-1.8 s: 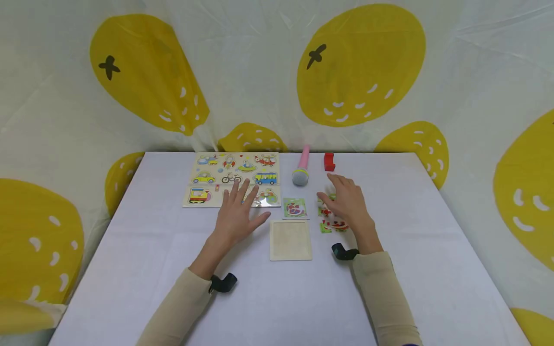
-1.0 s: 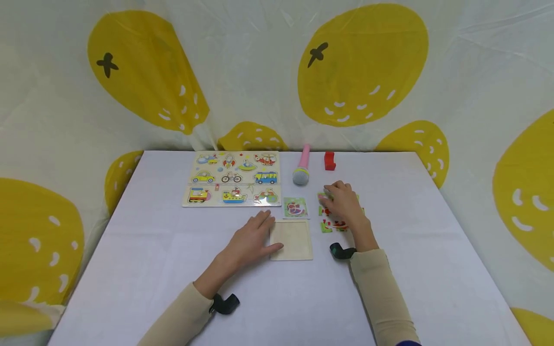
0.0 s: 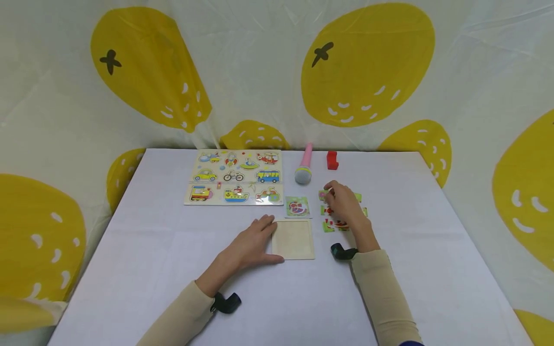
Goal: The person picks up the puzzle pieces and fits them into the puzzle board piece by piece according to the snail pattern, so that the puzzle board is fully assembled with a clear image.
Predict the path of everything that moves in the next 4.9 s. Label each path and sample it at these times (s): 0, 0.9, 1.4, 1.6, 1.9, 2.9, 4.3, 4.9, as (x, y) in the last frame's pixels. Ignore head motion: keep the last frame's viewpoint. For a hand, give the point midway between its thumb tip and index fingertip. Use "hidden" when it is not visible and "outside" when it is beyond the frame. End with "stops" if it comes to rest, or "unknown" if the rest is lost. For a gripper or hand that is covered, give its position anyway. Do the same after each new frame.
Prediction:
green corner puzzle piece with pink spot: (325, 193) (302, 201) (287, 218) (284, 221) (280, 227) stops
right hand: (330, 192) (309, 200) (295, 214) (292, 218) (288, 223) (288, 227) (334, 192) (345, 194)

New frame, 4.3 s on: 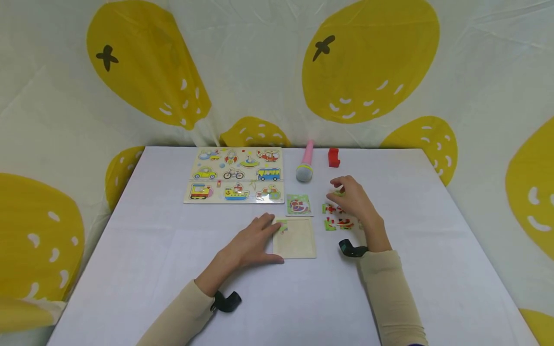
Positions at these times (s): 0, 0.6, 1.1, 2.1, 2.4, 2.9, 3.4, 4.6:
green edge puzzle piece: (339, 193) (339, 193) (339, 194) (333, 192) (325, 195) (309, 205) (295, 218) (293, 224)
right hand: (335, 190) (347, 192) (349, 194) (345, 191) (336, 194) (320, 204) (305, 215) (302, 223)

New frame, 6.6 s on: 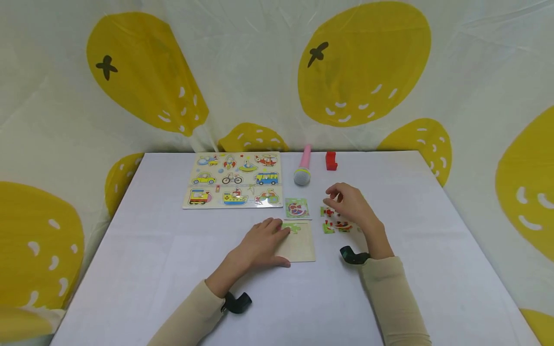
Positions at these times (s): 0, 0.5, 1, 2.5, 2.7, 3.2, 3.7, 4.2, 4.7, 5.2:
green corner puzzle piece: (356, 197) (356, 197) (358, 197) (360, 196) (358, 196) (341, 199) (321, 209) (306, 222) (304, 227) (302, 228)
right hand: (332, 198) (354, 191) (364, 195) (366, 197) (365, 194) (348, 196) (328, 206) (313, 220) (311, 225) (307, 229)

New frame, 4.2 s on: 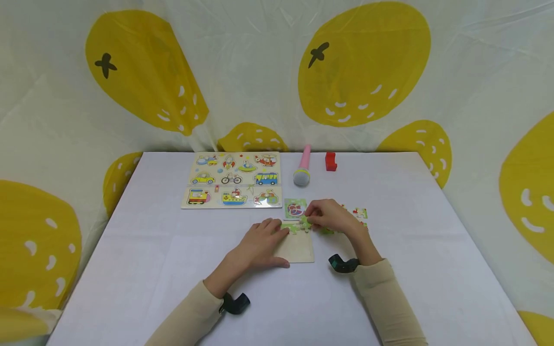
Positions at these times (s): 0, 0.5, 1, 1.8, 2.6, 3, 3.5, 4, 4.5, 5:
green and red edge puzzle piece: (326, 212) (326, 212) (326, 212) (326, 212) (326, 212) (326, 211) (326, 211) (326, 211) (311, 214) (289, 232)
left hand: (295, 249) (295, 249) (294, 249) (287, 248) (283, 248) stops
right hand: (312, 220) (310, 226) (306, 230) (304, 230) (326, 213) (332, 213) (332, 213) (334, 212) (319, 214) (300, 231)

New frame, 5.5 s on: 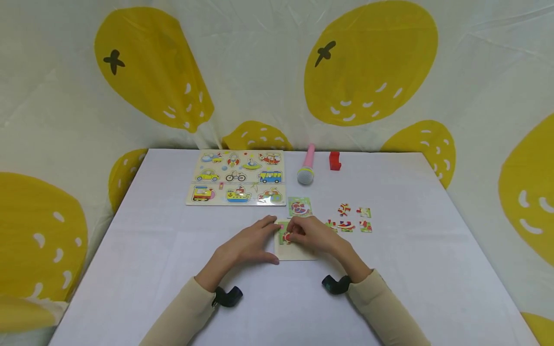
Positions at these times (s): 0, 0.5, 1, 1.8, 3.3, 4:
right hand: (293, 238) (291, 239) (291, 240) (303, 227) (326, 222) (339, 221)

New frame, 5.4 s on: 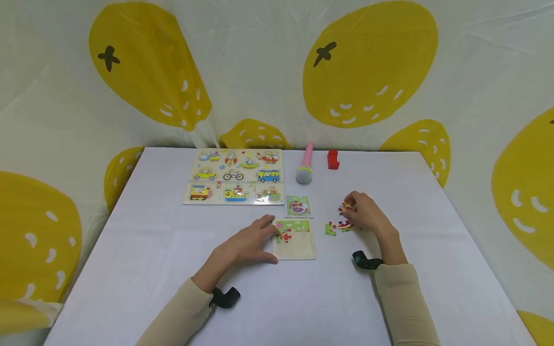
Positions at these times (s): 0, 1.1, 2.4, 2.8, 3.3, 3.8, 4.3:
red and white center puzzle piece: (345, 208) (327, 210) (293, 235) (293, 237) stops
left hand: (284, 250) (284, 251) (284, 250) (284, 250) (284, 250) (288, 250) (295, 253)
right hand: (351, 208) (335, 207) (303, 230) (300, 232) stops

